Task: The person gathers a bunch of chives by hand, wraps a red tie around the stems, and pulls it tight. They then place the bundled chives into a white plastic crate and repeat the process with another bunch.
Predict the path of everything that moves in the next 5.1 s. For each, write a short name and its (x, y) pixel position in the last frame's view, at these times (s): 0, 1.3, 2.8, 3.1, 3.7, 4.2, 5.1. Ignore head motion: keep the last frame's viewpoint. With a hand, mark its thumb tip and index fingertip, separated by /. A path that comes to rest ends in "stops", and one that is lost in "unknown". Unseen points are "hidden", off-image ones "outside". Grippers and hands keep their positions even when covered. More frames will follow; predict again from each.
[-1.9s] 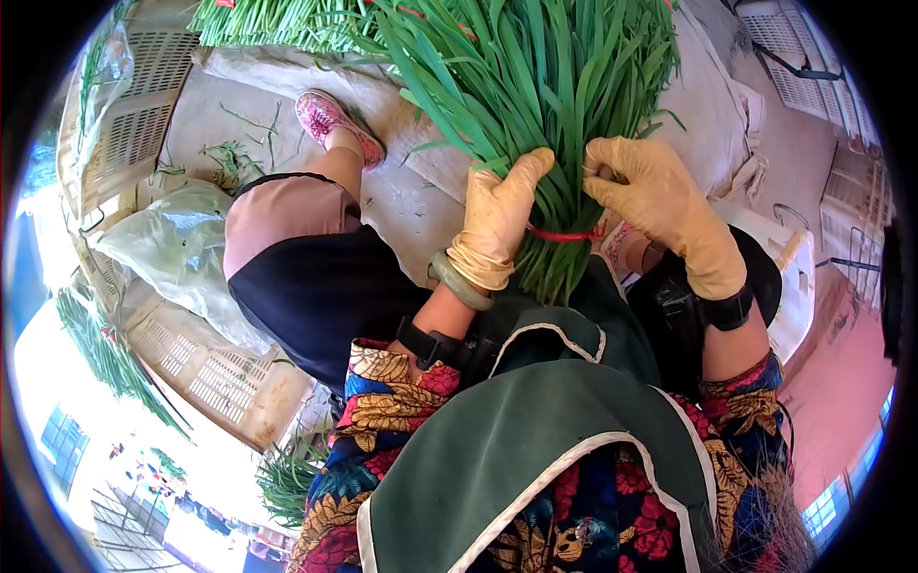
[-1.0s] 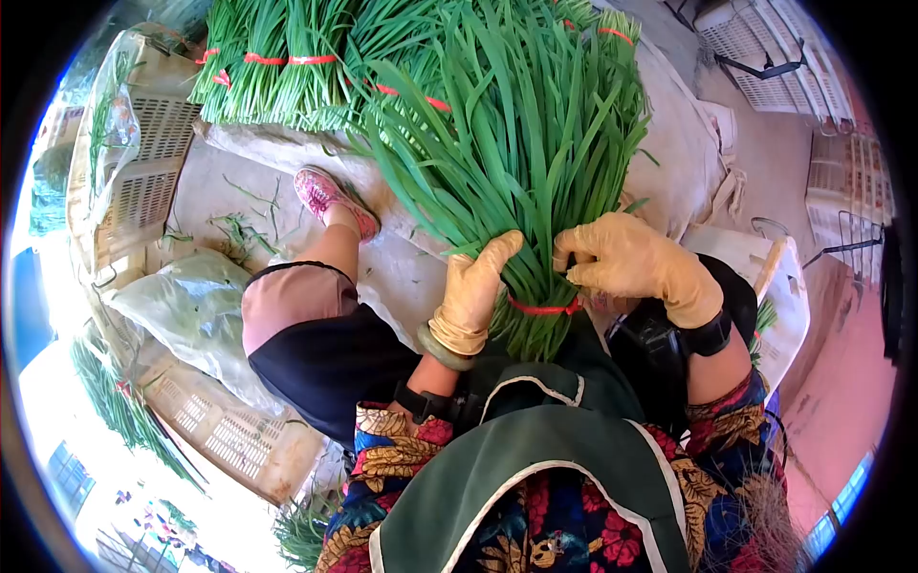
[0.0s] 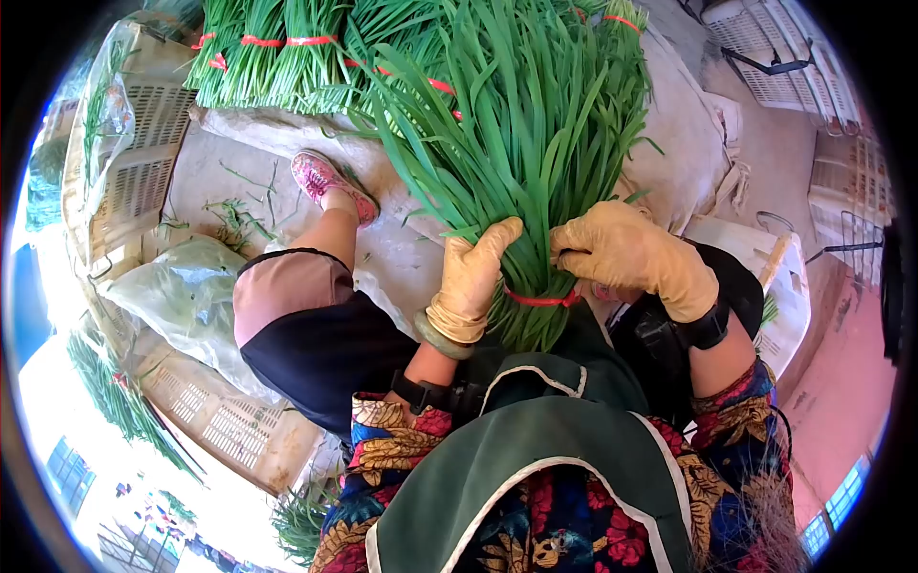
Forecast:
chive bundle with red tie: (531, 179) (470, 184) (451, 166) (546, 188) (526, 179) (519, 206) (539, 112)
left hand: (513, 226)/(517, 207) (479, 213)/(480, 207) (415, 197)/(421, 176) (495, 203)/(513, 178) (523, 227)/(505, 206) (473, 204)/(466, 202) (446, 157)/(465, 135)
right hand: (567, 263)/(559, 256) (528, 231)/(522, 231) (598, 257)/(610, 203) (564, 265)/(555, 248) (539, 273)/(576, 206) (539, 290)/(570, 221) (687, 261)/(677, 240)

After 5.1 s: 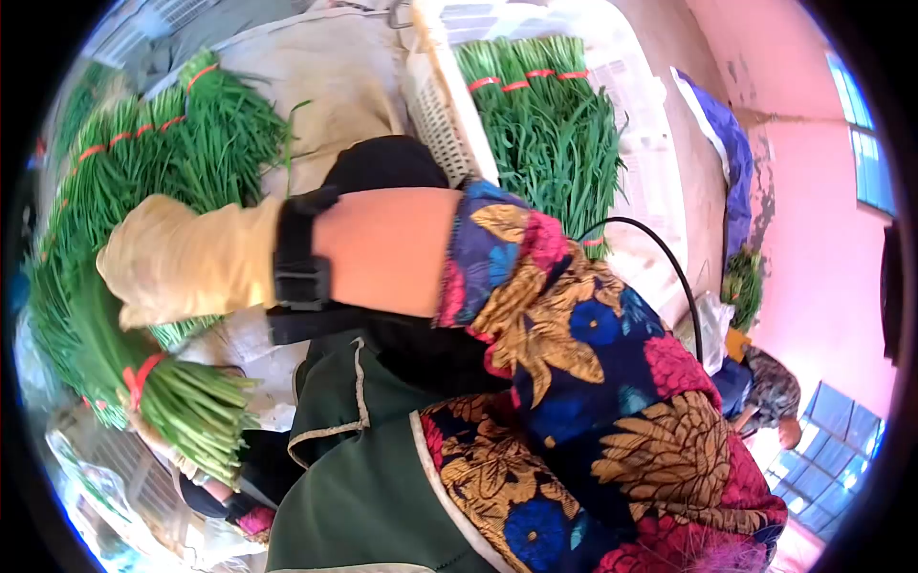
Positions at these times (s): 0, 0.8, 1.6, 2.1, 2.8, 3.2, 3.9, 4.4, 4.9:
chive bundle with red tie: (115, 329) hidden (614, 185) (611, 179) (596, 124) hidden hidden hidden hidden
chive bundle with red tie: (80, 321) (80, 321) (80, 321) (80, 321) (80, 321) (80, 321) (70, 332) (123, 342) (143, 300)

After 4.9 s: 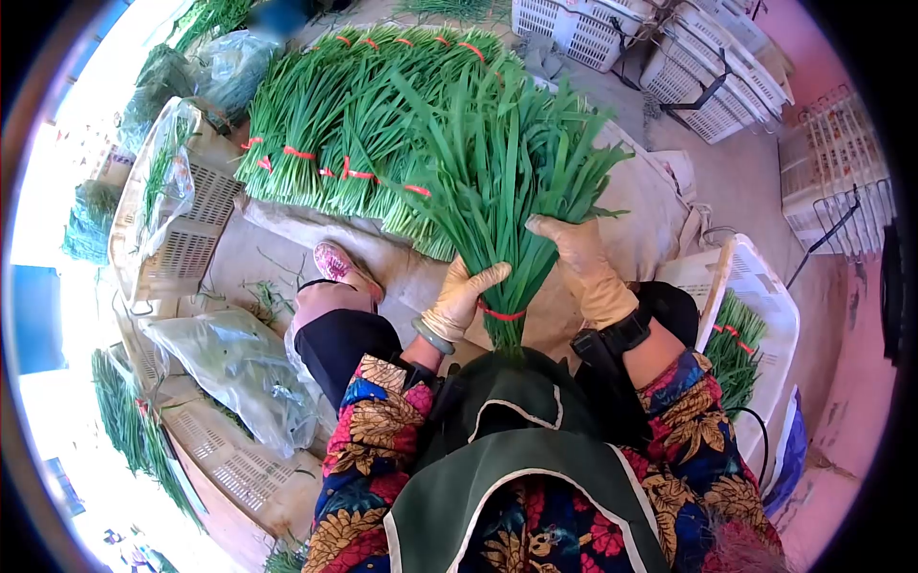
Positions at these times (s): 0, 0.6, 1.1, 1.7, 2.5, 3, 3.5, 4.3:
chive bundle with red tie: (505, 215) (502, 211) (487, 217) (521, 202) (490, 204) (485, 231) (512, 238) (517, 243)
left hand: (504, 266)/(501, 243) (481, 251)/(483, 226) (475, 240)/(473, 224) (458, 244)/(439, 193) (478, 236)/(470, 222) (493, 251)/(470, 236) (513, 273)/(488, 249) (511, 284)/(485, 246)
right hand: (529, 219)/(532, 201) (548, 215)/(543, 202) (507, 214)/(504, 197) (557, 222)/(546, 196) (554, 172)/(522, 169) (476, 207)/(463, 198) (501, 186)/(504, 175) (518, 187)/(518, 180)

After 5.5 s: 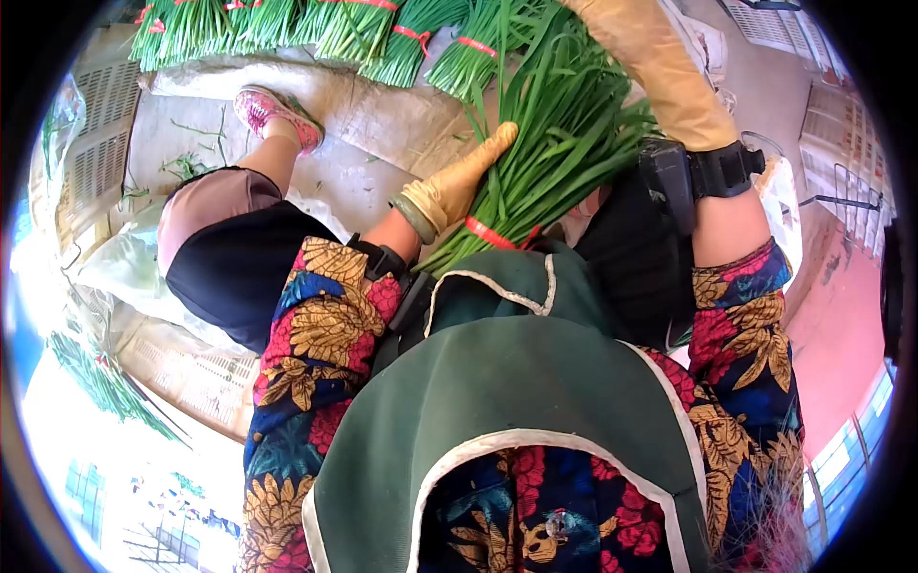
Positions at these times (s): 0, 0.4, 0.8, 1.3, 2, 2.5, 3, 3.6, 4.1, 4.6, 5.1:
chive bundle with red tie: (552, 136) (530, 116) (533, 109) (535, 115) (532, 111) (517, 105) (515, 102) (522, 124) (536, 136) (525, 116) (522, 124)
left hand: (510, 127)/(542, 142) (499, 116)/(518, 125) (517, 124)/(524, 125) (516, 123)/(525, 126) (509, 119)/(527, 130) (506, 110)/(506, 111) (506, 112)/(501, 113) (490, 94)/(516, 93) (529, 171)/(543, 151) (495, 120)/(523, 117) (509, 140)/(524, 141)
right hand: outside outside outside outside outside (503, 67)/(521, 77) (540, 80)/(532, 62) (499, 69)/(497, 59) (509, 77)/(517, 34) (534, 58)/(530, 10) (513, 54)/(502, 36)

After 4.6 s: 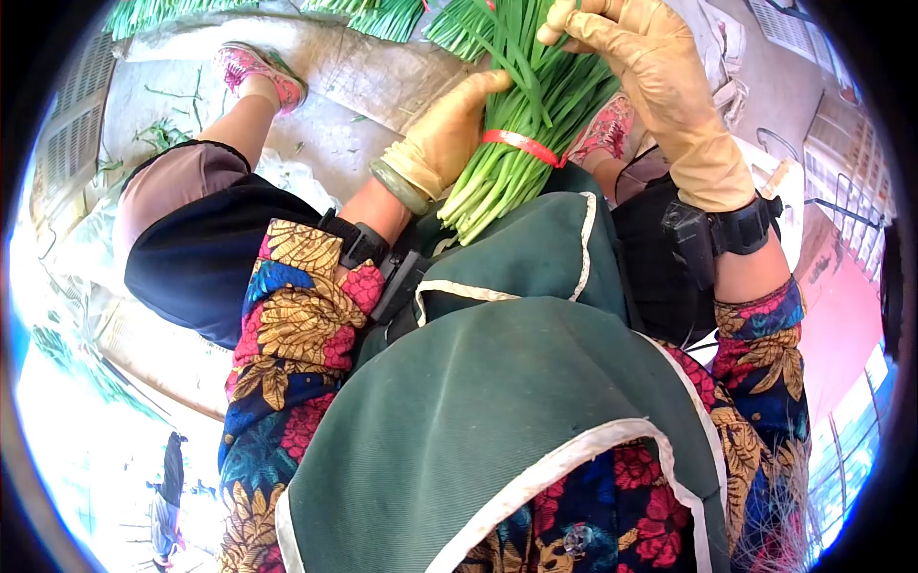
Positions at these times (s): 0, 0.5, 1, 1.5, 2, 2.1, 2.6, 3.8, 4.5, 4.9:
chive bundle with red tie: (545, 79) (541, 88) (536, 109) (511, 62) (486, 17) (479, 9) (481, 6) outside outside outside
loose chive leaves: hidden hidden hidden hidden hidden hidden (580, 66) outside (593, 82) (590, 63)
left hand: (508, 80)/(538, 81) (521, 104)/(535, 106) (517, 111)/(528, 115) (506, 87)/(516, 80) (505, 57)/(481, 40) (501, 53)/(473, 35) (460, 40)/(476, 37) (475, 19)/(530, 22) (478, 11)/outside (468, 19)/(495, 10)
right hand: (569, 16)/outside (545, 8)/outside (526, 18)/(505, 15) (532, 41)/(536, 38) (489, 45)/(538, 29) (487, 35)/(529, 21) outside/(542, 13) outside outside/(536, 2) outside

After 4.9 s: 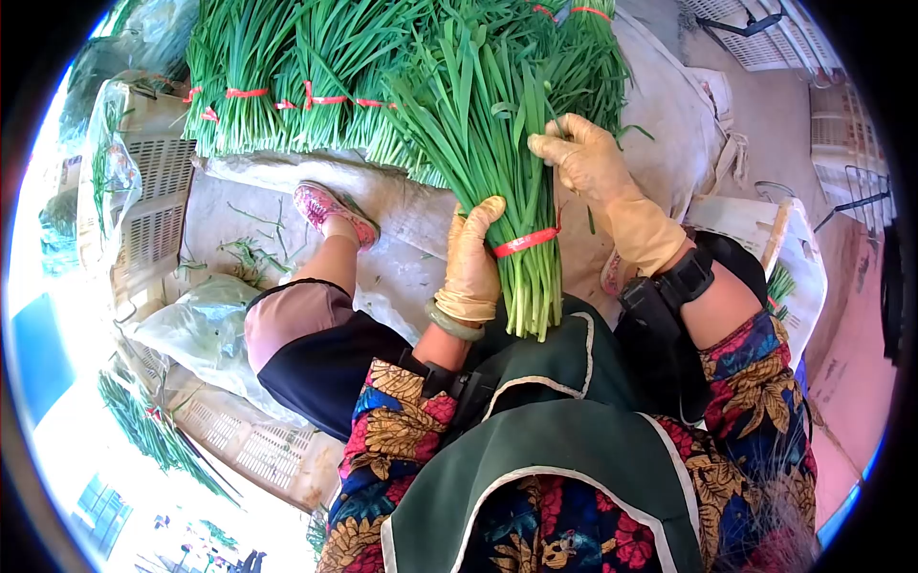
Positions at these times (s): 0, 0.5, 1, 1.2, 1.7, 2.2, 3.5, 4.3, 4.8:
chive bundle with red tie: (495, 150) (500, 163) (501, 174) (496, 175) (486, 177) (494, 176) (433, 197) (285, 162) (270, 196)
loose chive leaves: (588, 212) (536, 142) (578, 203) (593, 226) (561, 231) (530, 180) (170, 444) (179, 464) (44, 338)
left hand: (493, 201)/(513, 179) (483, 192)/(525, 180) (502, 196)/(520, 182) (506, 198)/(505, 177) (486, 194)/(506, 184) (493, 196)/(511, 178) (466, 193)/(473, 183) (354, 232)/(374, 194) (295, 245)/(313, 218)
right hand: (528, 136)/(542, 142) (512, 165)/(535, 169) (513, 159)/(535, 170) (515, 161)/(536, 172) (515, 164)/(514, 172) (536, 154)/(529, 160) (181, 457)/(188, 439) (167, 451)/(169, 447) (50, 337)/(46, 329)

